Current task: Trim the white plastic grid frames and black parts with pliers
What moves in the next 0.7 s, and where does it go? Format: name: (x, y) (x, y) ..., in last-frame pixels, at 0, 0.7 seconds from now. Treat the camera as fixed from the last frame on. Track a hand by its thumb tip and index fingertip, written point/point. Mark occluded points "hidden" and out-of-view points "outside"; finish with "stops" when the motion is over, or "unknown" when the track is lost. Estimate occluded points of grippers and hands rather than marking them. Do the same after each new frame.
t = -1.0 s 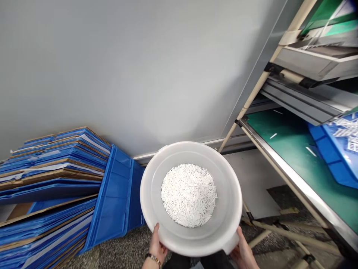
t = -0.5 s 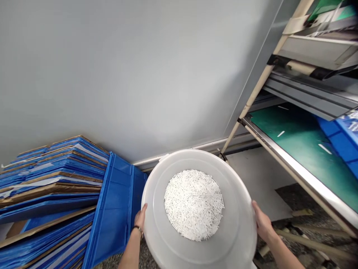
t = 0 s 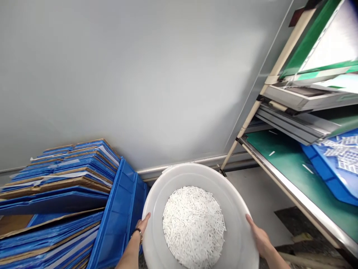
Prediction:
left hand: (150, 212)/(144, 217) (147, 220)/(143, 221)
right hand: (246, 216)/(248, 226) (245, 208)/(248, 220)

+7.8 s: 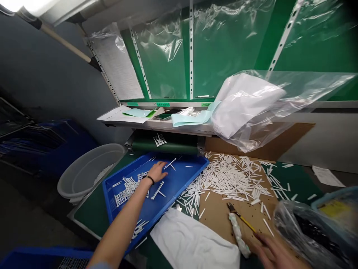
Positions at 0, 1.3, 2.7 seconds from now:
yellow-handled cutting pliers: (239, 224) (233, 261) (195, 257)
white plastic grid frame: hidden (202, 250) (181, 249)
left hand: (165, 174)/(165, 164) outside/(195, 224) (192, 263)/(175, 229)
right hand: (246, 241)/(246, 228) outside/(228, 263) (200, 268)/(197, 265)

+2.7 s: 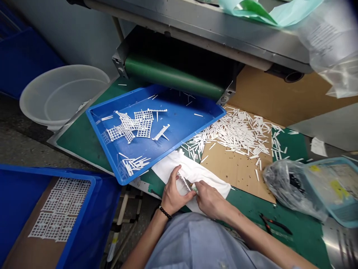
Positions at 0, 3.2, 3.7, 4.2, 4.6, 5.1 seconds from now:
yellow-handled cutting pliers: (196, 188) (202, 195) (202, 193) (202, 191) (202, 189) (194, 188)
white plastic grid frame: (184, 182) (11, 254) hidden hidden hidden hidden
white plastic grid frame: (161, 133) (161, 133) (161, 133) (165, 131) (177, 180) (183, 179)
left hand: (192, 191)/(180, 167) (23, 254)/(21, 253) (153, 150)/(172, 133) (172, 148)/(172, 123) (186, 195)/(186, 171) (188, 194)/(178, 164)
right hand: (199, 195)/(195, 192) (196, 203)/(200, 198) unknown

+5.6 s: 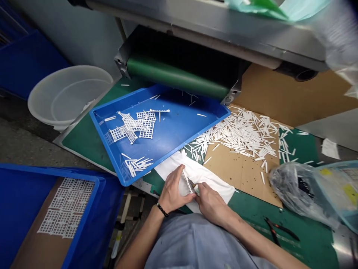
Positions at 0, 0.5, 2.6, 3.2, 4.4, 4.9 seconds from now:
yellow-handled cutting pliers: (195, 188) (196, 188) (195, 195) (212, 205) (197, 196) (191, 191)
white plastic grid frame: (187, 182) (187, 182) (28, 258) hidden hidden hidden
left hand: (192, 195)/(183, 166) (192, 192)/(183, 164) (25, 260)/(32, 252) unknown
right hand: (197, 196)/(195, 191) (200, 196)/(193, 187) (188, 202)/(194, 193) (211, 212)/(208, 201) (204, 208)/(199, 200) (194, 201)/(192, 195)

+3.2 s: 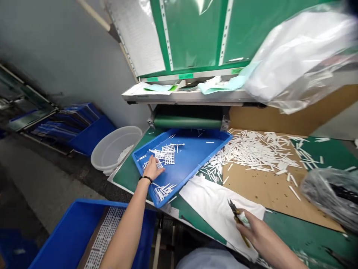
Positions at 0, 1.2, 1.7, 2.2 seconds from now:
yellow-handled cutting pliers: (239, 217) (224, 212) (216, 207) (216, 207)
right hand: (238, 223)/(235, 215) (233, 223)/(228, 218) (221, 216)/(219, 212) (220, 216)/(218, 212)

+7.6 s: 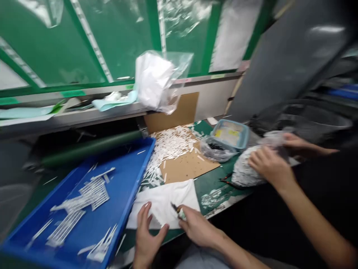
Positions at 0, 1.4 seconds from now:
yellow-handled cutting pliers: (179, 212) (171, 218)
right hand: (182, 220)/(179, 215) (177, 223)/(172, 221)

